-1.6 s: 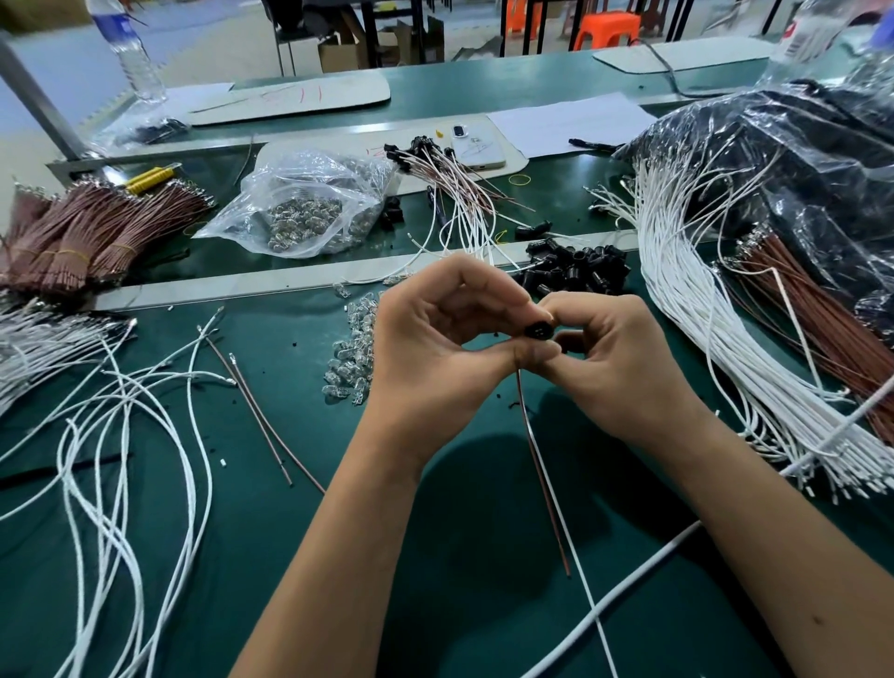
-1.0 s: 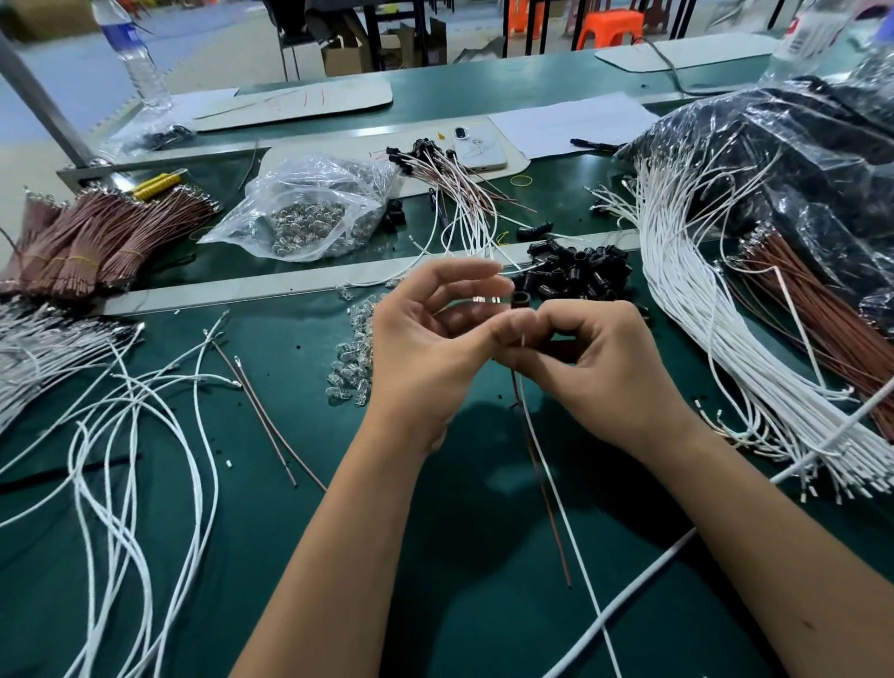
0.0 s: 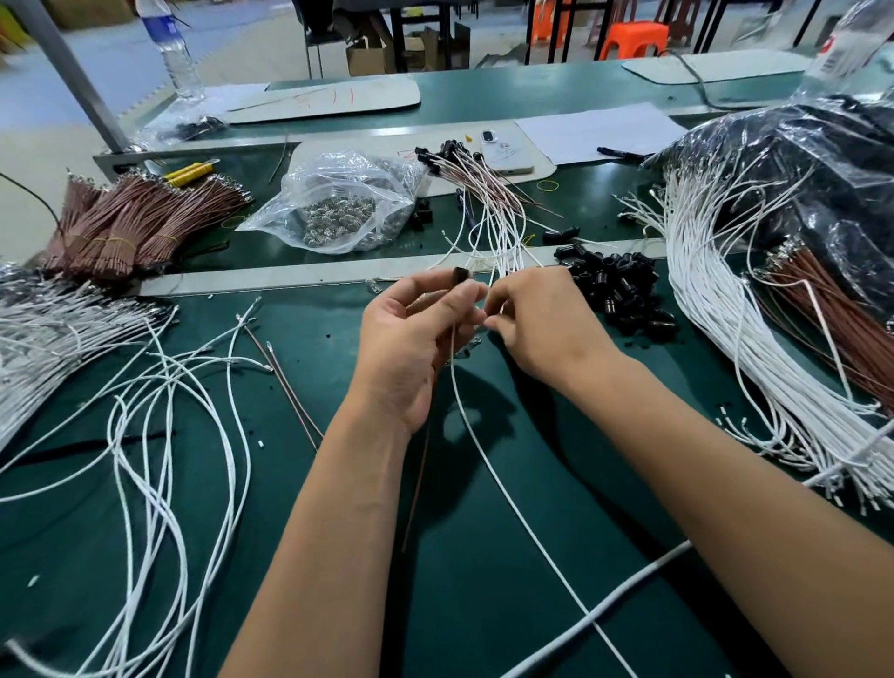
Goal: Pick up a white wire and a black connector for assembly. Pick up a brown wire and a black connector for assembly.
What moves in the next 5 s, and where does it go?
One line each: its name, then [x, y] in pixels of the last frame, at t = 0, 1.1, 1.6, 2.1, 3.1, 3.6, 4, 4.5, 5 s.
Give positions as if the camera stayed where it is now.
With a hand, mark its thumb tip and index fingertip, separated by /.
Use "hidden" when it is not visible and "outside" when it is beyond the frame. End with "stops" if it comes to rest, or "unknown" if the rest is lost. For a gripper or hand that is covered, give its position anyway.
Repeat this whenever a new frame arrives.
black connector with white and brown wires: [460, 277] [515, 321] [522, 328] [522, 335] [536, 327] [489, 251] [497, 131] [481, 130] hidden
left hand: [474, 292]/[466, 281] [525, 343]/[527, 309] [523, 351]/[522, 321] [529, 353]/[525, 329] [542, 345]/[532, 325] [509, 266]/[488, 267] [511, 240]/[535, 268] [509, 228]/[498, 233] [643, 326]/[630, 303]
right hand: [489, 312]/[490, 311] [546, 311]/[545, 309] [546, 327]/[542, 325] [540, 336]/[543, 338] [551, 311]/[554, 329] [483, 358]/[495, 395] [492, 190]/[486, 205] [478, 147]/[480, 149] [561, 182]/[559, 187]

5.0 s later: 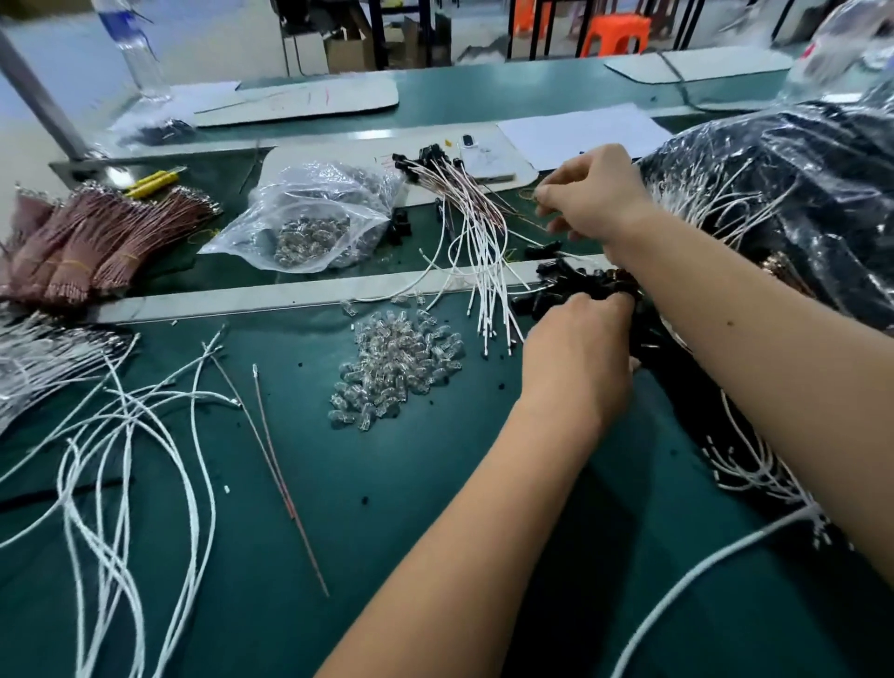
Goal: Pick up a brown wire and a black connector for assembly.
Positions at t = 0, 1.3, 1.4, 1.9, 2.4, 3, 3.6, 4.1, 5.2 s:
black connector: hidden hidden hidden hidden hidden [335, 319] [488, 356] [491, 361] [510, 363]
brown wire: [271, 442] [271, 442] [265, 441] [237, 436] [300, 431] [558, 249] [613, 309] [615, 312] [610, 307]
white wire: hidden [185, 510] [189, 514] [64, 558] [75, 560] outside [293, 578] [296, 564] [298, 561]
left hand: [628, 352]/[615, 329] [107, 381]/[92, 380] [88, 396]/[69, 395] [162, 382]/[153, 378] [174, 353]/[163, 350] [348, 322]/[335, 315] [501, 365]/[485, 358] [497, 378]/[471, 352] [525, 379]/[495, 355]
right hand: [542, 197]/[540, 203] [270, 466]/[284, 467] [267, 466]/[262, 468] [280, 478]/[284, 471] [351, 447]/[358, 474] [600, 318]/[573, 279] [534, 327]/[546, 325] [538, 329]/[547, 327] [550, 310]/[512, 341]

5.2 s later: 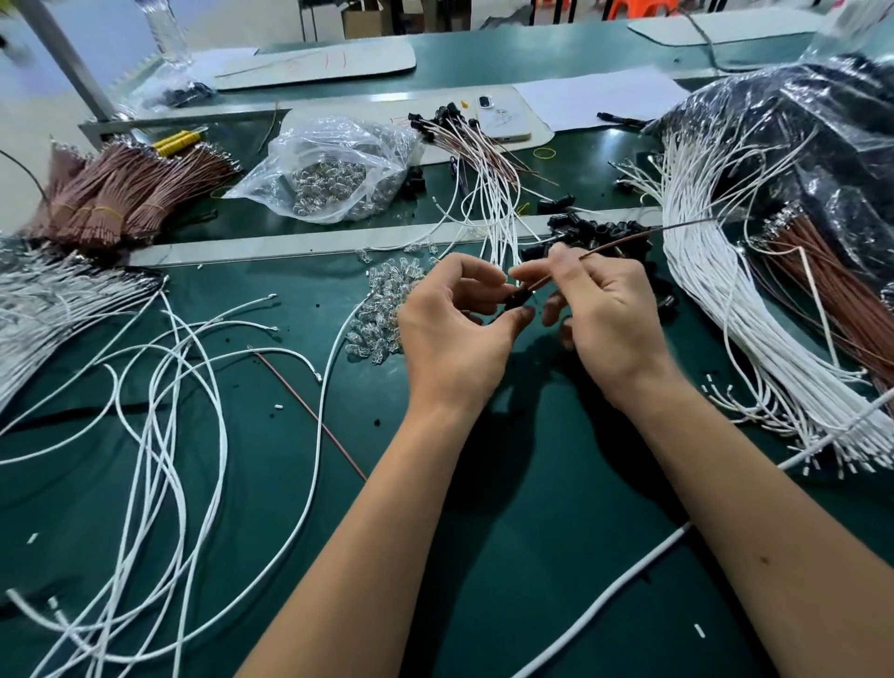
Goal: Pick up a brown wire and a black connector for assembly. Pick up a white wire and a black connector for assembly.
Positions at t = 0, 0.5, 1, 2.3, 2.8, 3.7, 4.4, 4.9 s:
black connector: [517, 298] [471, 265] [290, 225] hidden hidden [501, 306] [510, 313] [510, 309]
brown wire: [615, 242] [422, 198] [392, 364] [466, 385] [459, 404] [448, 436] [438, 444] [427, 449]
white wire: [316, 468] [317, 448] [334, 340] [469, 301] [542, 272] [568, 232] [565, 241] [571, 233]
left hand: [530, 314]/[502, 289] [497, 273]/[470, 267] [326, 227]/[297, 212] [463, 245]/[449, 223] [483, 273]/[471, 254] [514, 331]/[491, 289] [520, 338]/[506, 297] [519, 332]/[502, 298]
right hand: [557, 245]/[519, 277] [491, 301]/[497, 331] [424, 410]/[455, 425] [506, 174]/[526, 154] [541, 279]/[531, 307] [558, 269]/[560, 256] [546, 276]/[553, 266] [539, 285]/[553, 283]

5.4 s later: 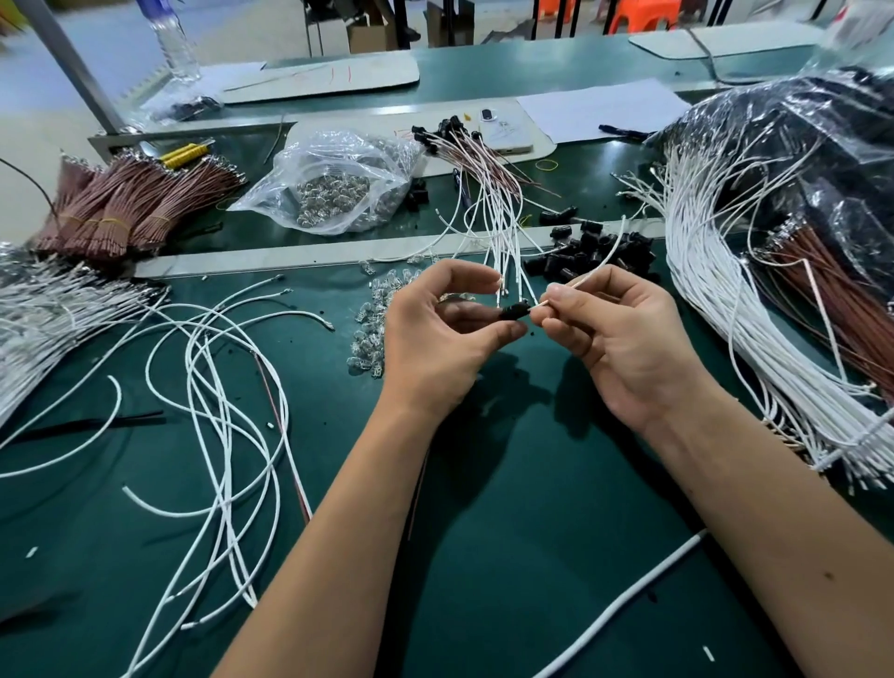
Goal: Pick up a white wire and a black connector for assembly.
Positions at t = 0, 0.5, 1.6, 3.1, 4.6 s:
black connector: [514, 310] [516, 308] [497, 280] [521, 302] [530, 333]
brown wire: [420, 482] [418, 481] [472, 434] [494, 448] hidden
white wire: [616, 245] [631, 254] [528, 290] [522, 413] [603, 223]
left hand: [522, 333]/[496, 291] [525, 327]/[505, 314] [514, 305]/[501, 287] [518, 297]/[509, 283] [528, 355]/[535, 314]
right hand: [547, 294]/[572, 300] [540, 299]/[546, 297] [519, 302]/[516, 320] [511, 332]/[519, 368] [549, 292]/[541, 282]

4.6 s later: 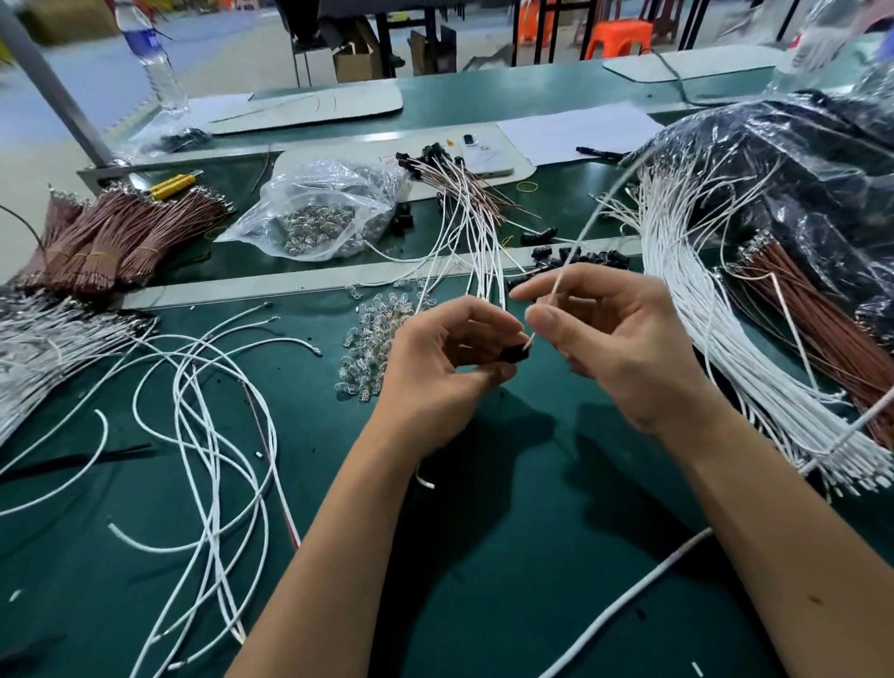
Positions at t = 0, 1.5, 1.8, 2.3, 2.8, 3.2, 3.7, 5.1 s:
black connector: [513, 354] [495, 303] [489, 307] [414, 276] [468, 296] [489, 319] [497, 336] [493, 340]
brown wire: hidden hidden [504, 454] [455, 407] [458, 437] [470, 442] [467, 443] [477, 451]
white wire: [576, 247] [513, 216] [486, 392] [517, 463] [499, 479] [493, 491] [501, 496] [496, 499]
left hand: [512, 375]/[516, 336] [494, 326]/[500, 291] [501, 329]/[494, 303] [422, 292]/[418, 275] [469, 317]/[462, 287] [489, 315]/[482, 294] [494, 323]/[488, 313] [493, 328]/[488, 319]
right hand: [528, 315]/[519, 305] [492, 335]/[501, 341] [500, 334]/[508, 346] [488, 414]/[507, 425] [480, 384]/[496, 416] [481, 372]/[489, 387] [483, 362]/[494, 378] [497, 359]/[495, 359]

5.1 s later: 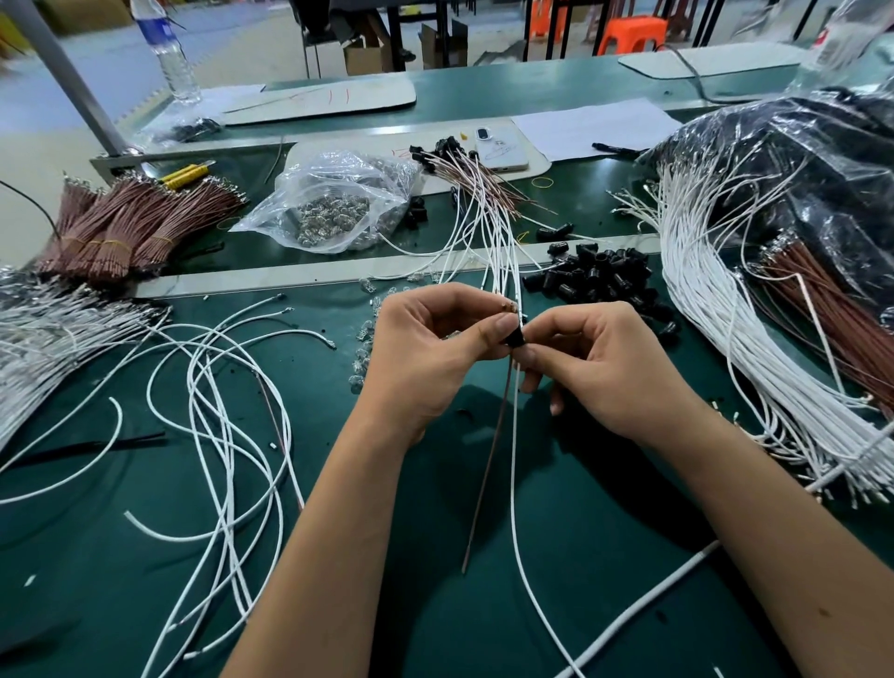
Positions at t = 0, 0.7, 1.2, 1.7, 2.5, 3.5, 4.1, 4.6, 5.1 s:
brown wire: [493, 447] [495, 448] [493, 453] [508, 478] [507, 468] [510, 466] [516, 449] [532, 445] [537, 433]
white wire: [513, 496] [502, 496] [497, 501] [490, 513] [493, 512] [503, 518] [518, 517] [542, 507] [553, 503]
right hand: [515, 355]/[512, 355] [518, 355]/[522, 352] [514, 366]/[531, 363] [518, 369]/[535, 369] [526, 366]/[525, 367] [527, 369]/[529, 370] [530, 361]/[532, 358] [525, 348]/[528, 349] [528, 344]/[528, 341]

